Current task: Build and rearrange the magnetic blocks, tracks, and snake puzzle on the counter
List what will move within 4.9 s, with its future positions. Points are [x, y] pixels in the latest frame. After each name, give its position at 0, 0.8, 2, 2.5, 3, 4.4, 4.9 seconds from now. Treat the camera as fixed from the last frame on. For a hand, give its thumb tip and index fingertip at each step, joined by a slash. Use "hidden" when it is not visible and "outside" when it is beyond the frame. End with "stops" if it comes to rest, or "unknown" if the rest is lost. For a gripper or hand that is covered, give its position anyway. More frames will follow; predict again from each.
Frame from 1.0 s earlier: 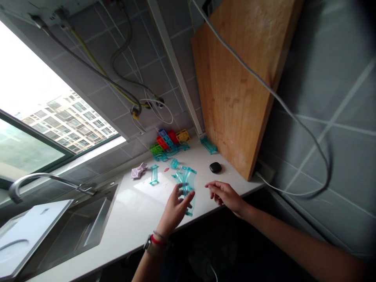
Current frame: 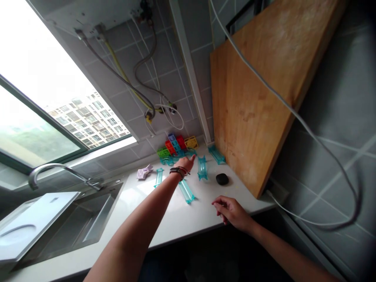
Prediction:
teal straight track piece: [159, 177] [156, 191] [153, 218] [163, 212] [168, 210] [203, 165] [202, 158]
teal straight track piece: [186, 190] [177, 194] [158, 220] [166, 219] [172, 216] [208, 173] [209, 164]
right hand: [214, 204]/[212, 207] [185, 203]/[185, 190] [174, 216]/[168, 206] [179, 212]/[172, 204] [184, 216]/[181, 200] [205, 160]/[213, 158] [202, 155]/[208, 154]

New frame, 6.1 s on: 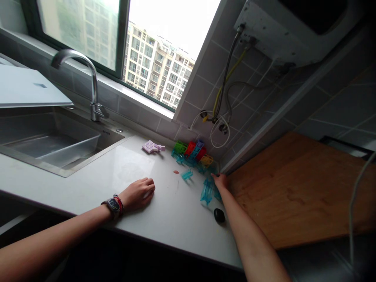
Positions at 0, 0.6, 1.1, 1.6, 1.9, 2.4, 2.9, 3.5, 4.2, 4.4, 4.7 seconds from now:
lilac snake puzzle: [153, 147] [153, 147] [153, 147] [158, 148] [165, 153] [185, 195] [186, 200] [185, 204] [187, 194] stops
left hand: [152, 191]/[153, 194] [154, 192]/[154, 194] [150, 156]/[154, 147] [163, 152]/[163, 147] [175, 157]/[172, 155] [190, 185]/[193, 176] [187, 182]/[189, 178] [187, 184]/[193, 182] [191, 186]/[188, 186] stops
right hand: [214, 175]/[217, 173] [193, 201]/[191, 205] [185, 204]/[183, 209] [184, 204]/[184, 210] [184, 204]/[183, 209] [198, 180]/[184, 182] [195, 186]/[183, 191] [196, 187]/[185, 191] [185, 198]/[189, 189] stops

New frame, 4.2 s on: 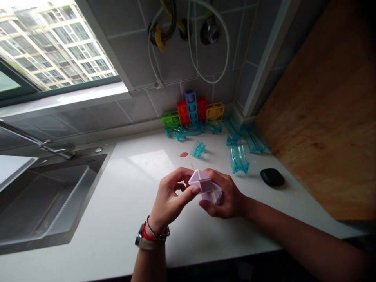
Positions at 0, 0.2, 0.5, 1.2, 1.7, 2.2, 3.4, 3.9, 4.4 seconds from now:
lilac snake puzzle: [206, 186] [204, 187] [204, 187] [199, 180] [198, 181] [195, 180] [202, 208] [219, 224] [216, 214]
left hand: [199, 187]/[196, 182] [200, 187]/[198, 181] [199, 187]/[197, 183] [199, 182]/[194, 183] [199, 185]/[193, 174] [193, 179]/[195, 174] [198, 182]/[191, 192] [207, 189]/[193, 202] [202, 197]/[208, 191]
right hand: [200, 206]/[200, 188] [199, 203]/[199, 187] [198, 200]/[200, 187] [201, 187]/[199, 186] [202, 191]/[195, 183] [198, 191]/[191, 178] [201, 205]/[193, 213] [204, 219]/[205, 232] [204, 205]/[199, 216]

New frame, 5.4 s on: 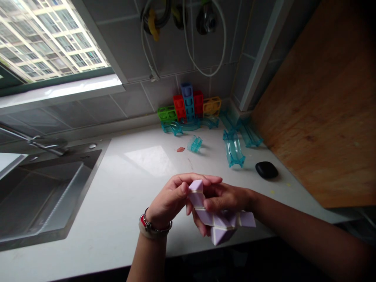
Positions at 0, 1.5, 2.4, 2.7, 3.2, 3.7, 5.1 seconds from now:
lilac snake puzzle: [216, 215] [203, 195] [198, 202] [198, 198] [194, 180] [200, 185] [202, 183]
left hand: [190, 182]/[208, 186] [194, 165]/[200, 169] [178, 170]/[195, 169] [188, 171]/[193, 163] [193, 167]/[190, 165] [191, 166]/[198, 160] [187, 169]/[193, 158]
right hand: [209, 208]/[195, 219] [192, 181]/[185, 181] [195, 197]/[189, 197] [190, 201]/[190, 198] [189, 193]/[193, 186] [192, 179]/[190, 171] [203, 167]/[205, 155]

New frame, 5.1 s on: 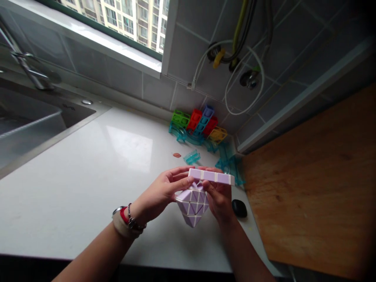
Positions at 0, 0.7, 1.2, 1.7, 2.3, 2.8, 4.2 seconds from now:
lilac snake puzzle: [197, 196] [210, 189] [196, 172] [194, 171] [195, 172] [198, 171] [191, 166]
left hand: [193, 177]/[197, 169] [200, 190]/[201, 165] [195, 184]/[200, 184] [186, 175]/[198, 182] [197, 180]/[195, 188] [195, 176]/[199, 185] [193, 182]/[197, 173]
right hand: [204, 182]/[207, 172] [211, 178]/[209, 175] [209, 178]/[209, 169] [211, 183]/[205, 176] [210, 181]/[207, 170] [198, 192]/[210, 177] [200, 186]/[199, 179]

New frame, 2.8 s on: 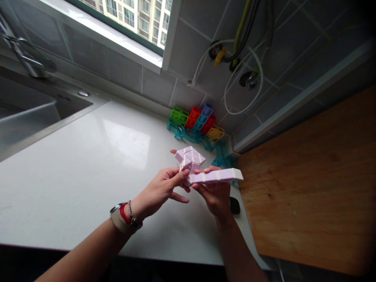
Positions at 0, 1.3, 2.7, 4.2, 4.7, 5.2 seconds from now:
lilac snake puzzle: [195, 167] [189, 162] [196, 189] [206, 179] stops
left hand: [191, 171]/[196, 180] [190, 177]/[194, 168] [198, 193]/[201, 188] [196, 186]/[204, 180] [199, 190]/[200, 184] [196, 188]/[199, 183]
right hand: [194, 187]/[206, 173] [196, 181]/[196, 175] [204, 175]/[205, 181] [209, 173]/[205, 179] [215, 170]/[209, 178] [209, 170]/[210, 180]

